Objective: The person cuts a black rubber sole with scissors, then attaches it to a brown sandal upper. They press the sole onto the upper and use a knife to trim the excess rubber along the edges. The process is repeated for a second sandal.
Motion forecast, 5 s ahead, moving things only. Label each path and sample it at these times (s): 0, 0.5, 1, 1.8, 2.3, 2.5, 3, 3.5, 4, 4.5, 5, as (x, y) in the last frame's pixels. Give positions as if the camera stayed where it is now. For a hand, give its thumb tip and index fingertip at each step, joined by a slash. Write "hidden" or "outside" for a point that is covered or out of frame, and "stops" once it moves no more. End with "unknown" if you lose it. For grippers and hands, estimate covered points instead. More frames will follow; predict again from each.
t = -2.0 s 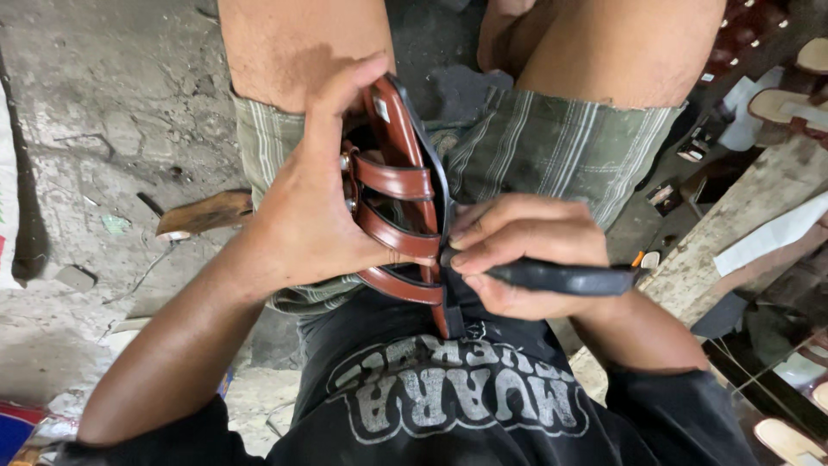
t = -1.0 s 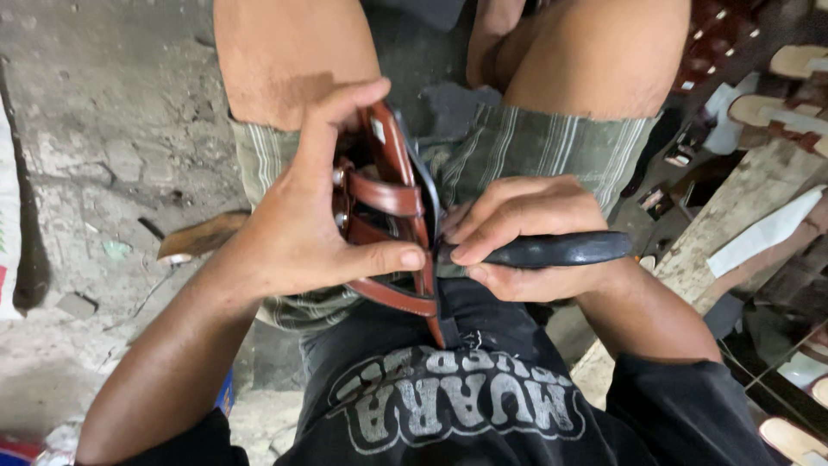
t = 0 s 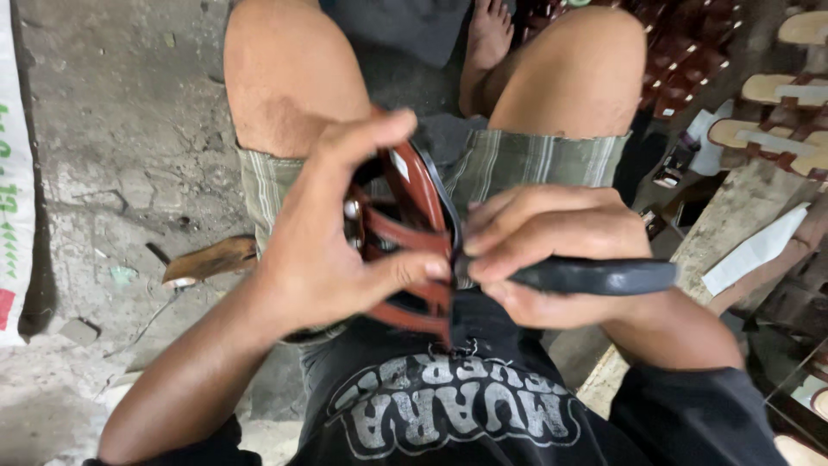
brown strappy sandal with black sole: (414, 241) (434, 229) (453, 240) (485, 252) (459, 257) (445, 258) (427, 253) (437, 239) (443, 231) (444, 235) (445, 238)
black-handled knife: (572, 276) (568, 273) (603, 286) (666, 319) (586, 297) (560, 303) (547, 322) (572, 306) (532, 335) (537, 331) (544, 339)
left hand: (444, 276)/(393, 130) (457, 283)/(439, 170) (471, 284)/(464, 202) (524, 306)/(510, 180) (478, 309)/(513, 231) (466, 308)/(495, 247) (462, 330)/(480, 289) (487, 304)/(478, 284) (448, 308)/(436, 180) (455, 336)/(442, 202) (457, 353)/(449, 208)
right hand: (485, 288)/(485, 272) (498, 282)/(499, 268) (515, 292)/(519, 280) (570, 317)/(571, 302) (516, 305)/(522, 297) (504, 310)/(504, 301) (488, 327)/(496, 318) (500, 322)/(507, 276) (476, 349)/(491, 305) (483, 338)/(488, 327) (490, 359)/(495, 345)

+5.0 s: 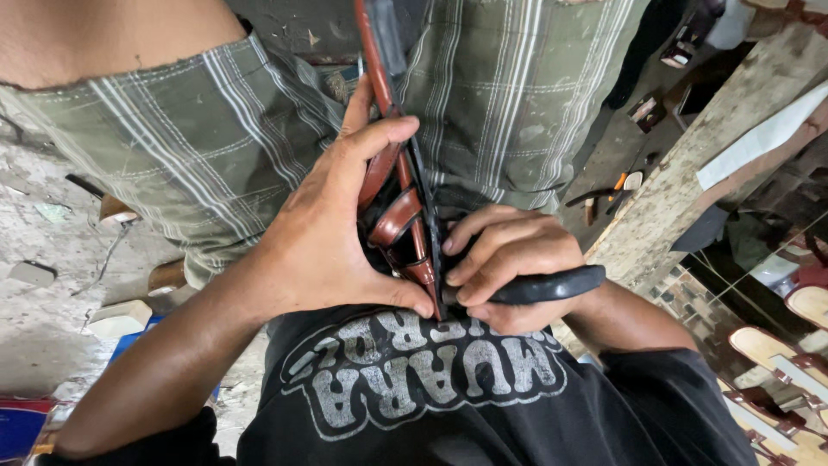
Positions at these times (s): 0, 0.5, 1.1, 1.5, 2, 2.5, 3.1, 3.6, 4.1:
brown strappy sandal with black sole: (401, 168) (402, 183) (404, 178) (402, 180) (405, 205) (423, 210) (426, 234) (439, 235) (441, 246)
black-handled knife: (530, 289) (538, 297) (544, 311) (537, 286) (536, 263) (552, 270) (553, 240) (571, 220) (579, 227)
left hand: (425, 309)/(400, 125) (414, 331)/(389, 148) (423, 336)/(415, 180) (433, 324)/(427, 193) (426, 297)/(403, 133) (440, 288)/(440, 119) (414, 265)/(386, 116) (419, 257)/(418, 123) (418, 206)/(393, 47)
right hand: (465, 312)/(470, 299) (479, 320)/(481, 307) (470, 326)/(467, 314) (469, 312)/(472, 299) (488, 297)/(490, 283) (484, 300)/(489, 284) (484, 274)/(491, 258) (489, 281)/(496, 256) (517, 240)/(509, 210)

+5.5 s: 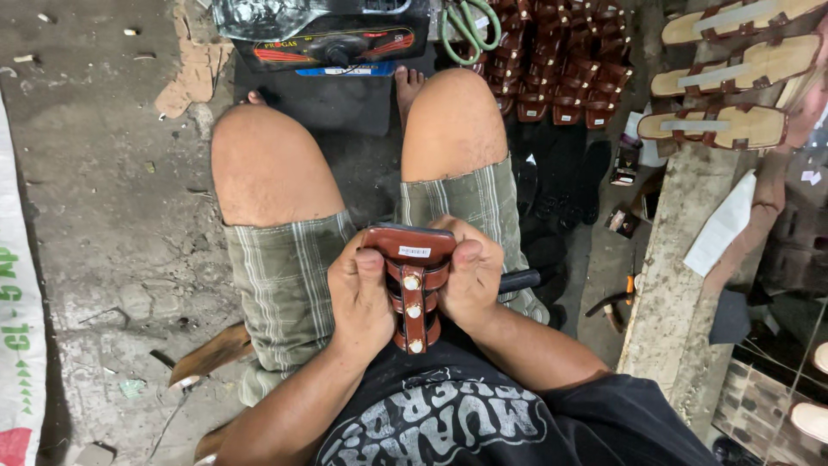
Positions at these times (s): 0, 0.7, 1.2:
brown strappy sandal with black sole: (410, 282) (365, 232) (370, 230)
left hand: (368, 254)/(404, 241) (350, 235)/(352, 186) (357, 215)/(362, 189)
right hand: (466, 248)/(441, 258) (400, 266)/(390, 254) (399, 276)/(382, 250)

